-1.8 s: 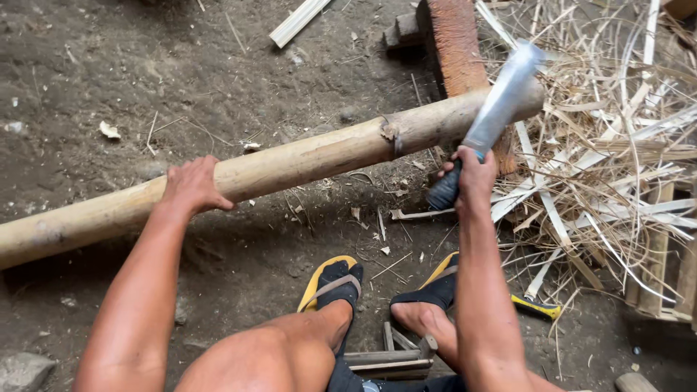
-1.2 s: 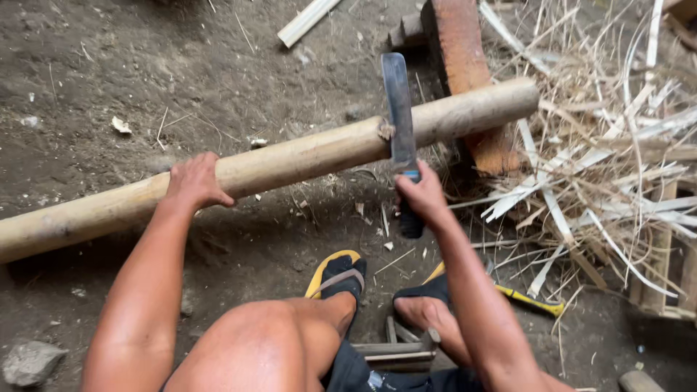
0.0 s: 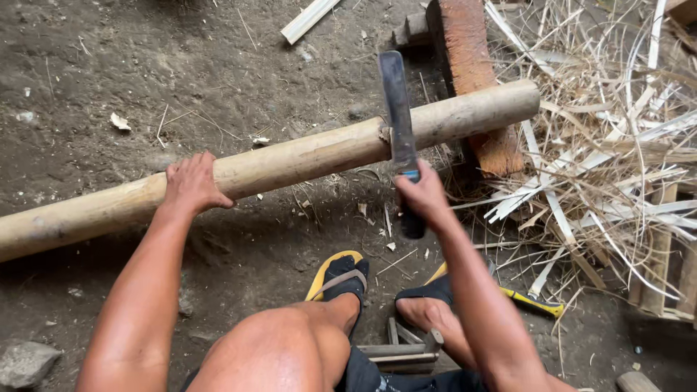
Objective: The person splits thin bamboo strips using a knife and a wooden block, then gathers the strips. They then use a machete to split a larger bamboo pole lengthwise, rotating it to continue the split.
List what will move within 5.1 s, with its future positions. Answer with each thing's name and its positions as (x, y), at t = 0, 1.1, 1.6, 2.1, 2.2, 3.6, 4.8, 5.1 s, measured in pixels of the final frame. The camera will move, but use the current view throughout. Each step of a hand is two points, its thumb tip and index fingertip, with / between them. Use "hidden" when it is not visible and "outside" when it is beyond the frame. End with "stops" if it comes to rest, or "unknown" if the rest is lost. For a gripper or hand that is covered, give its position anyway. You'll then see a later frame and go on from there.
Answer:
machete with dark handle: (401, 135) (484, 119) (398, 132) (393, 125) (401, 128) (384, 133) (488, 109) (403, 121)
left hand: (233, 207)/(211, 164) (230, 211)/(208, 170) (231, 210)/(211, 165) (228, 205)/(208, 162) (226, 208)/(207, 163) (222, 207)/(202, 163) (220, 210)/(196, 166) (217, 206)/(193, 159)
right hand: (408, 173)/(412, 167) (431, 151)/(440, 145) (411, 165)/(415, 159) (402, 170)/(404, 163) (411, 166)/(414, 160) (391, 169)/(399, 162) (442, 142)/(449, 138) (402, 165)/(405, 155)

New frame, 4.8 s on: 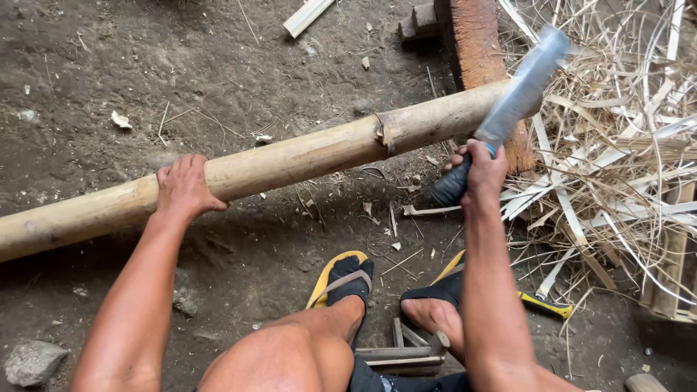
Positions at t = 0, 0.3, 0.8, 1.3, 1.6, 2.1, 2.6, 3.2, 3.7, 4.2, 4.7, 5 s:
machete with dark handle: (504, 115) (414, 125) (451, 117) (487, 111) (404, 128) (443, 117) (403, 117) (433, 131) (396, 136) (408, 135) (482, 132) (412, 136)
right hand: (454, 148)/(462, 144) (412, 170)/(415, 160) (429, 158)/(434, 153) (439, 153)/(447, 143) (407, 169)/(408, 160) (422, 159)/(429, 153) (393, 168)/(398, 158) (410, 169)/(416, 162) (403, 177)/(406, 171) (390, 178)/(393, 172) (428, 169)/(431, 169) (403, 182)/(408, 178)

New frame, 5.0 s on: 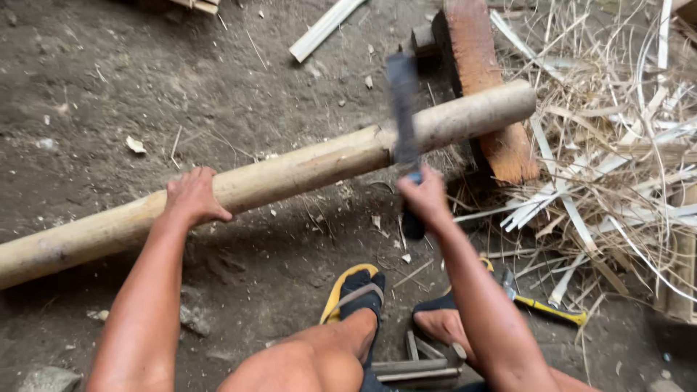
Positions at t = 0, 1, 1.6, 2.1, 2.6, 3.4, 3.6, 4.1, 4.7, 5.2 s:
long thick bamboo pole: (270, 180) (270, 174) (271, 170) (271, 166) (267, 166) (265, 175) (311, 180) (356, 186) (349, 181) (346, 181)
machete with dark handle: (405, 138) (460, 130) (406, 136) (446, 127) (368, 150) (371, 175) (474, 138) (437, 181) (489, 146) (530, 131)
left hand: (228, 218)/(209, 171) (227, 216)/(209, 173) (227, 211)/(208, 166) (224, 212)/(206, 166) (222, 210)/(203, 167) (229, 214)/(211, 172) (295, 213)/(276, 170) (346, 220)/(333, 172) (340, 212)/(326, 166) (342, 214)/(325, 165)
right hand: (399, 184)/(404, 180) (412, 171)/(419, 165) (406, 175)/(408, 170) (407, 179)/(409, 179) (378, 192)/(381, 188) (383, 217)/(391, 196) (496, 209)/(513, 188) (491, 218)/(493, 201) (510, 198)/(507, 192) (527, 189)/(536, 182)

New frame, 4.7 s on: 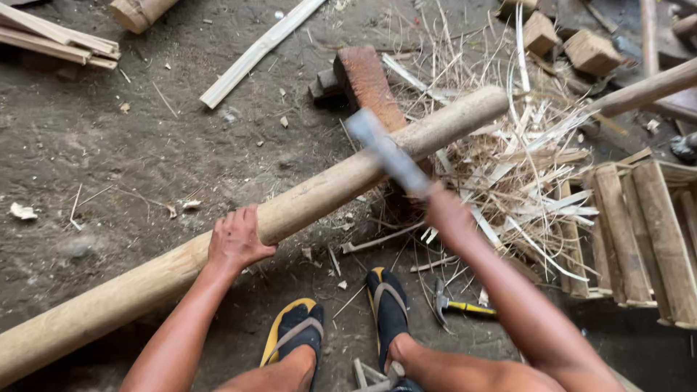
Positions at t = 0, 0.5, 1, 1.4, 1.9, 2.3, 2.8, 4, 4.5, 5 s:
long thick bamboo pole: (278, 218) (275, 218) (279, 219) (275, 213) (274, 218) (278, 216) (299, 223) (306, 221) (304, 228) (299, 227)
machete with dark handle: (401, 167) (432, 149) (398, 158) (436, 136) (405, 161) (428, 145) (373, 186) (400, 167) (438, 159) (370, 185)
left hand: (273, 250)/(252, 207) (276, 251)/(252, 205) (272, 245)/(250, 201) (274, 243)/(253, 205) (268, 244)/(254, 209) (269, 249)/(254, 208) (289, 264)/(266, 221) (296, 259)/(274, 213) (296, 260)/(271, 218) (294, 254)/(276, 221)
right hand: (427, 210)/(424, 206) (440, 200)/(446, 193) (421, 208)/(426, 193) (445, 193)/(454, 180) (413, 209)/(428, 197) (435, 204)/(445, 193) (410, 235)/(412, 218) (428, 216)/(435, 203) (455, 213)/(467, 195) (416, 218)/(416, 207)

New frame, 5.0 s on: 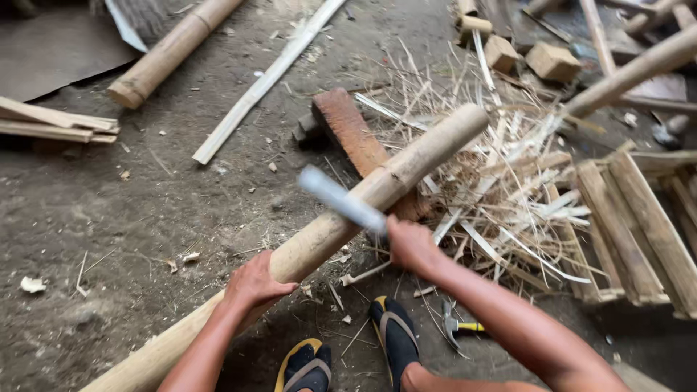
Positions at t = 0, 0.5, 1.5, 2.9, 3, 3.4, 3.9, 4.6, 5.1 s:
machete with dark handle: (356, 209) (415, 167) (332, 242) (342, 228) (353, 218) (353, 219) (342, 239) (409, 155) (388, 166)
left hand: (294, 285)/(275, 256) (297, 283)/(275, 255) (292, 286)/(263, 245) (295, 279)/(271, 246) (294, 279)/(273, 250) (294, 277)/(278, 252) (295, 273)/(274, 241) (289, 272)/(282, 251) (287, 285)/(262, 245)
right hand: (404, 233)/(403, 223) (448, 205)/(449, 201) (392, 259)/(382, 240) (404, 238)/(400, 225) (412, 215)/(409, 217) (413, 225)/(410, 219) (408, 235)/(404, 228) (439, 203)/(443, 189) (432, 206)/(439, 191)

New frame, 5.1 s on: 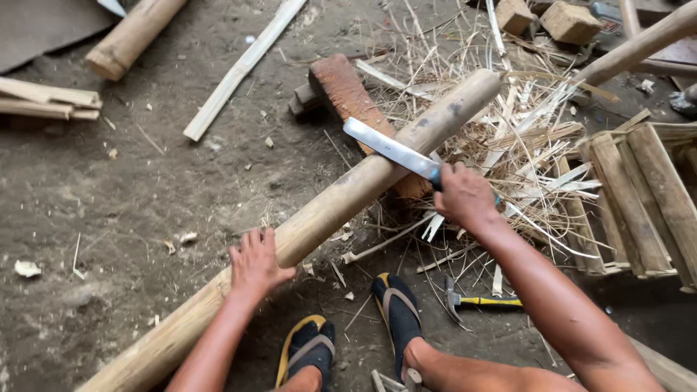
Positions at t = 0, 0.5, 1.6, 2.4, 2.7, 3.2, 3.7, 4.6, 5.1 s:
long thick bamboo pole: (298, 235) (306, 236) (302, 236) (305, 238) (313, 238) (314, 239) (311, 241) (311, 239) (321, 239)
machete with dark handle: (402, 155) (418, 151) (395, 166) (358, 204) (410, 156) (457, 132) (434, 145) (455, 135) (346, 246)
left hand: (294, 274)/(269, 233) (299, 268)/(272, 226) (300, 267)/(276, 230) (298, 276)/(274, 229) (308, 278)/(280, 233) (308, 278)/(280, 234) (305, 278)/(279, 234) (302, 281)/(280, 238) (312, 282)/(282, 247)
right hand: (447, 198)/(455, 183) (442, 187)/(442, 188) (441, 202)/(438, 190) (419, 233)/(411, 218) (429, 207)/(433, 194) (468, 182)/(468, 175) (452, 196)/(454, 188) (475, 176)/(473, 171) (421, 246)/(409, 235)

